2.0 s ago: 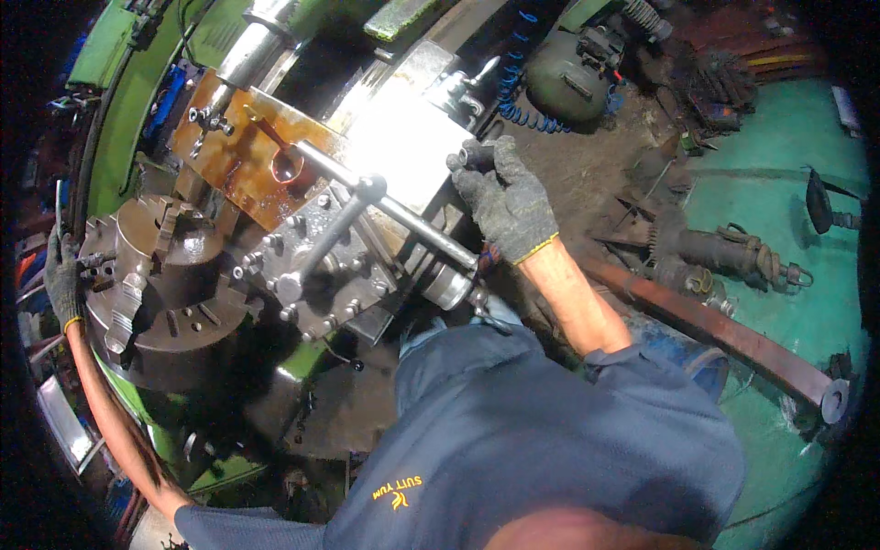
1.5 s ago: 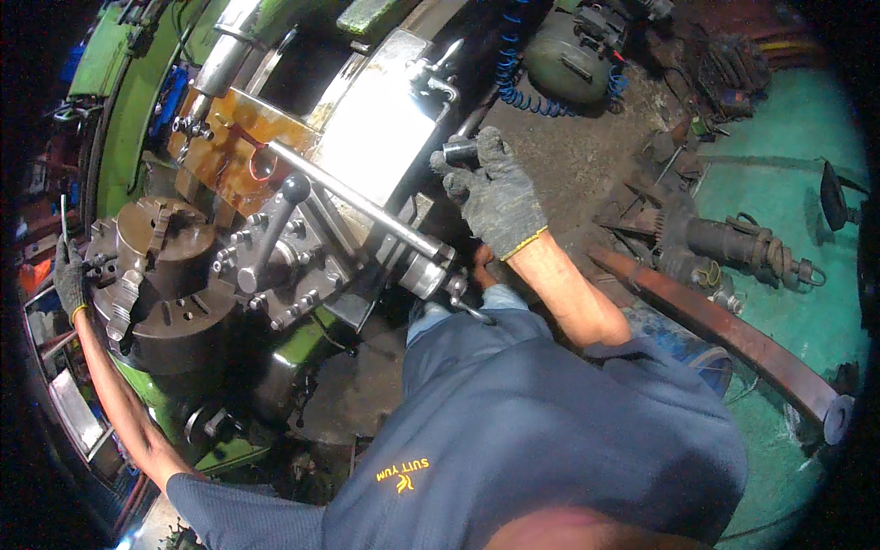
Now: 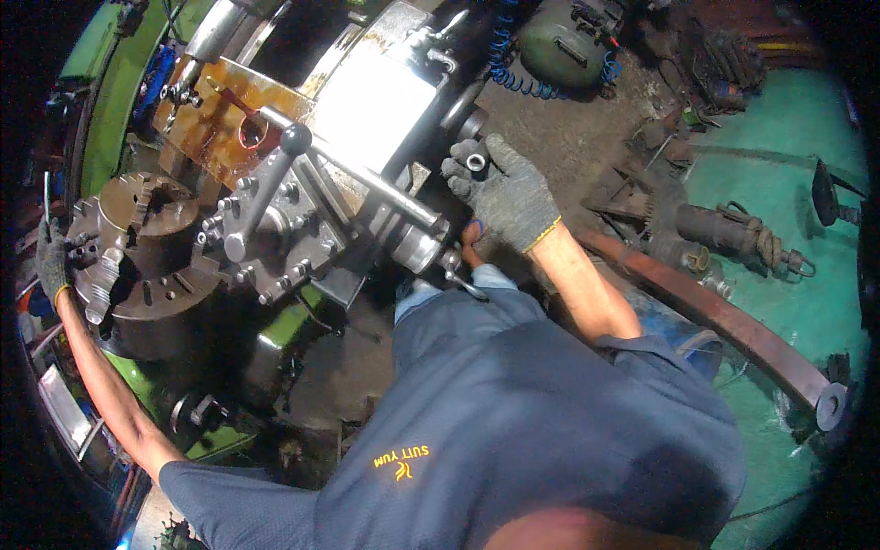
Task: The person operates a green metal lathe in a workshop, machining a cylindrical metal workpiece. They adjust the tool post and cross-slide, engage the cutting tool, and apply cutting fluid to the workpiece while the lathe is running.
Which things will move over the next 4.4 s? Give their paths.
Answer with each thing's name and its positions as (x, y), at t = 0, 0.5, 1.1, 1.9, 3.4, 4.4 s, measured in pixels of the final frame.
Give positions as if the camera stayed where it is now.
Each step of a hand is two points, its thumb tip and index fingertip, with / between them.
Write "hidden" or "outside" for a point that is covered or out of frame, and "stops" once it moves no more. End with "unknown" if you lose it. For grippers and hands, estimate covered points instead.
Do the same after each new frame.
small cylindrical metal workpiece: (476, 162) (475, 156) (432, 81) hidden (160, 175) (160, 182)
T-handle chuck key: (48, 231) (47, 237) (55, 220) (58, 234) (65, 258) (57, 229)
left hand: (53, 224)/(46, 214) (56, 214)/(51, 203) (59, 212)/(54, 200) (60, 210)/(52, 197) (67, 223)/(54, 206) (64, 200)/(53, 184)
right hand: (498, 140)/(467, 139) (494, 145)/(462, 141) (475, 53)/(441, 64) (183, 148)/(183, 145) (192, 149)/(185, 146) (189, 155)/(179, 159)

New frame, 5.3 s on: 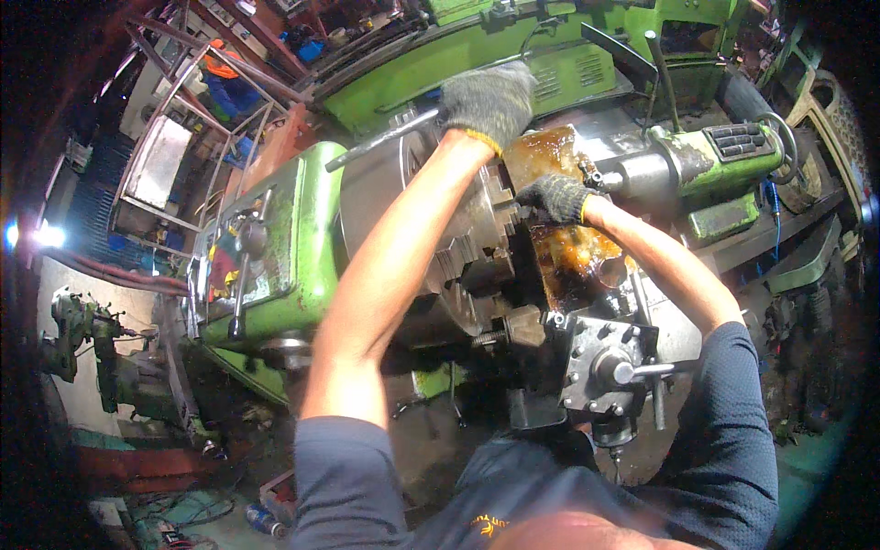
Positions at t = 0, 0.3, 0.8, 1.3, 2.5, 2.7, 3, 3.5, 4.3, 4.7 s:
T-handle chuck key: (429, 117) (433, 120) (416, 140) (409, 158) (417, 153) (421, 151) (434, 138) (481, 107) (494, 117) (440, 131)
steel extension pipe: (652, 344) (652, 344) (652, 344) (654, 332) (636, 185) (637, 186) (641, 183) (668, 271) (598, 354) (627, 429)
large round lathe chuck: (433, 234) (433, 234) (433, 234) (433, 234) (433, 234) (433, 234) (440, 252) (451, 253) (449, 256) (427, 249)
left hand: (514, 87)/(504, 87) (532, 108)/(516, 106) (434, 153)/(429, 134) (429, 173)/(422, 162) (444, 164)/(428, 158) (446, 159)/(430, 158) (463, 157)/(451, 149) (494, 148)/(499, 124) (493, 145)/(496, 133) (457, 161)/(458, 142)
right hand: (529, 217)/(519, 206) (525, 213)/(518, 201) (690, 309)/(698, 310) (667, 367)/(667, 372) (690, 208)/(692, 187) (692, 213)/(694, 188) (698, 214)/(707, 193) (708, 310)/(725, 310) (617, 386)/(636, 372) (634, 475)/(653, 474)

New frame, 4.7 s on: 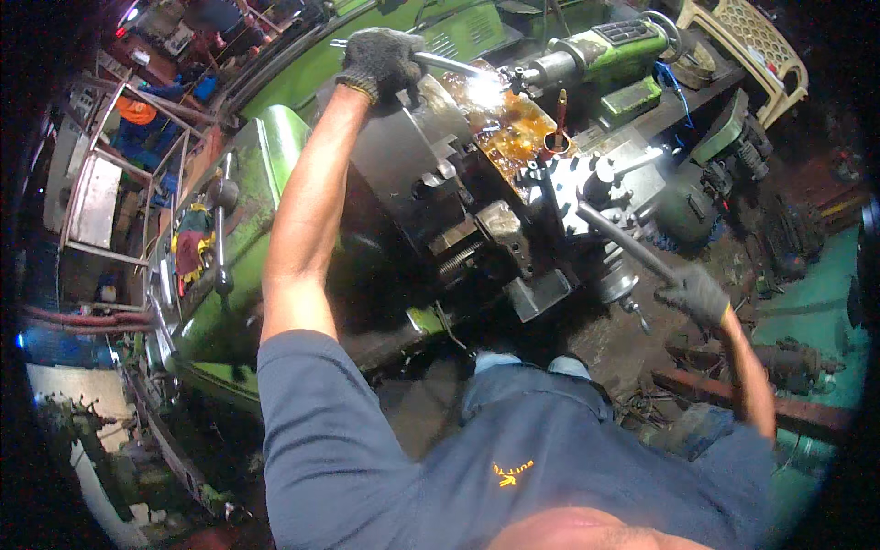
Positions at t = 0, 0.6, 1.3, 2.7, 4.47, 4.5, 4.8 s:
T-handle chuck key: (399, 54) (462, 139) (378, 346) stops
steel extension pipe: (633, 247) (637, 219) (626, 195) (618, 189) (620, 204) stops
left hand: (419, 68)/(416, 57) (451, 145)/(438, 146) (366, 326)/(359, 328) (463, 351)/(464, 355) (599, 183)/(577, 173) (599, 185)/(576, 175) (597, 186)/(571, 178)
right hand: (659, 297)/(674, 293) (650, 262)/(650, 264) (638, 212)/(633, 221) (636, 220)/(637, 232) (537, 111)/(533, 109) (540, 111)/(535, 110) (558, 126)/(551, 122)

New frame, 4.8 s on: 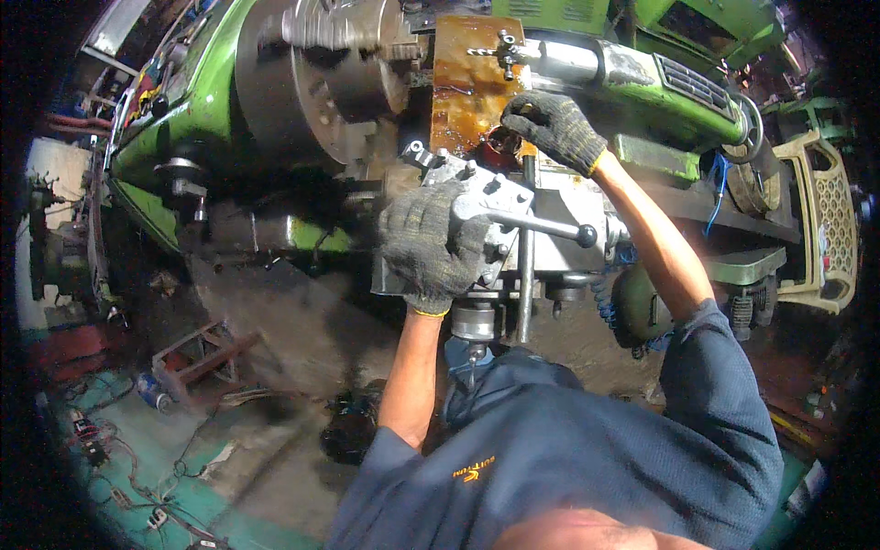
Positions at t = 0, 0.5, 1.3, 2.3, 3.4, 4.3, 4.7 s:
cutting oil brush: (516, 131) (526, 119) (517, 43) (463, 50) (480, 50) (535, 132) (535, 132)
left hand: (481, 217)/(457, 188) (489, 218)/(460, 189) (489, 224)/(460, 193) (486, 226)/(461, 195) (483, 228)/(457, 195) (473, 225)/(447, 196) (466, 234)/(419, 211)
right hand: (509, 124)/(511, 115) (533, 98)/(533, 102) (533, 30)/(538, 30) (484, 49)/(483, 43) (499, 45)/(500, 40) (687, 172)/(689, 161) (698, 177)/(698, 174)

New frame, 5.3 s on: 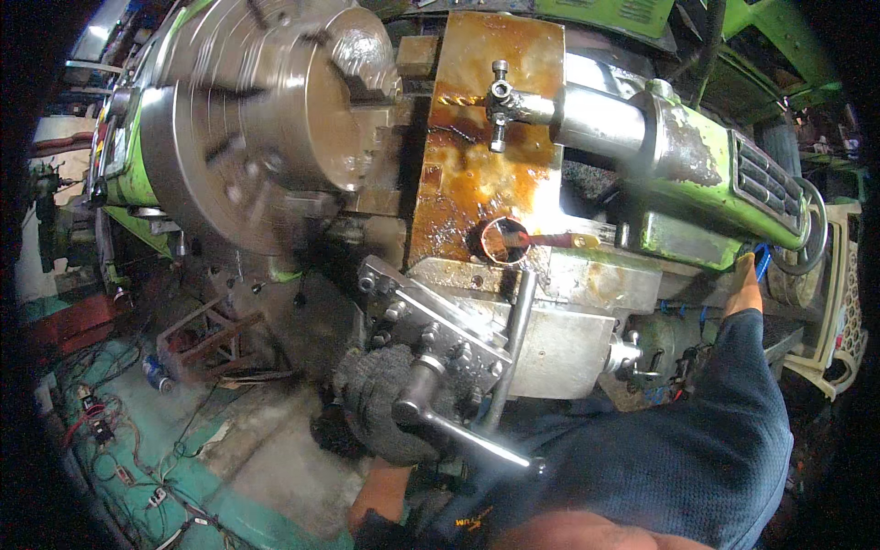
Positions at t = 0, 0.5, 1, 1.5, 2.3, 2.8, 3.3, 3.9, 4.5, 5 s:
green lathe tailstock: (722, 172) (722, 172) (722, 172) (722, 172) (722, 172) (722, 172) (722, 172) (727, 202) (732, 217) (736, 218)
left hand: (433, 394)/(390, 365) (434, 392)/(396, 363) (436, 391)/(402, 363) (452, 386)/(421, 362) (451, 386)/(424, 364) (445, 379)/(416, 359) (444, 371)/(407, 348) (446, 364)/(404, 341) (438, 354)/(406, 336) (444, 345)/(397, 326)
right hand: (742, 262)/(743, 257) (739, 265)/(739, 261) (734, 270)/(734, 265) (730, 258)/(729, 255) (729, 252)/(728, 249) (724, 233)/(722, 231) (712, 233)/(714, 225) (612, 312)/(632, 287) (603, 305)/(619, 282) (605, 303)/(620, 281)

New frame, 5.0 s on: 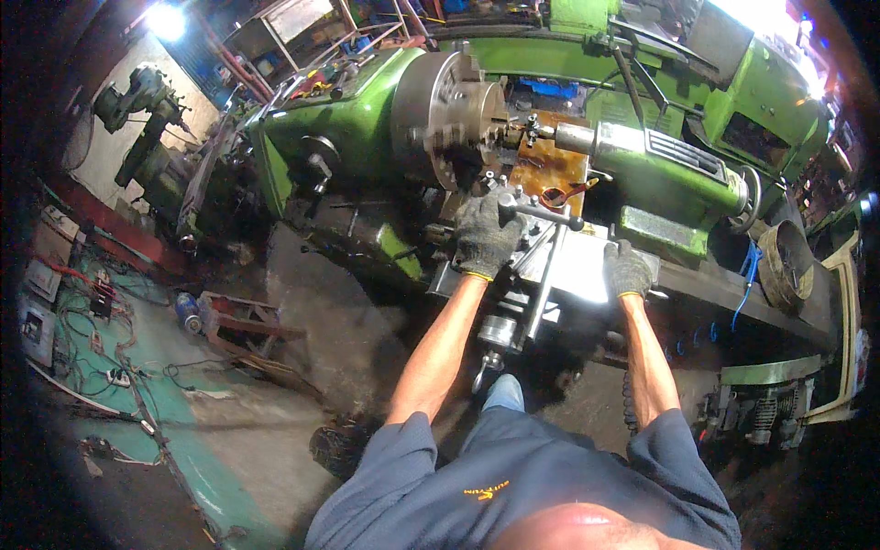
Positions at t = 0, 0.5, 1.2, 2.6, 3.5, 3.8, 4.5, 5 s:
green lathe tailstock: (670, 170) (665, 170) (660, 167) (650, 156) stops
left hand: (517, 219)/(499, 190) (517, 221)/(499, 191) (514, 233)/(504, 194) (404, 263)/(400, 263) stops
right hand: (612, 247)/(622, 246) (612, 247)/(623, 247) (611, 246)/(620, 254) (629, 255)/(640, 261) (627, 252)/(637, 263) (627, 251)/(637, 263) (632, 255)/(640, 264) (630, 259)/(642, 270)

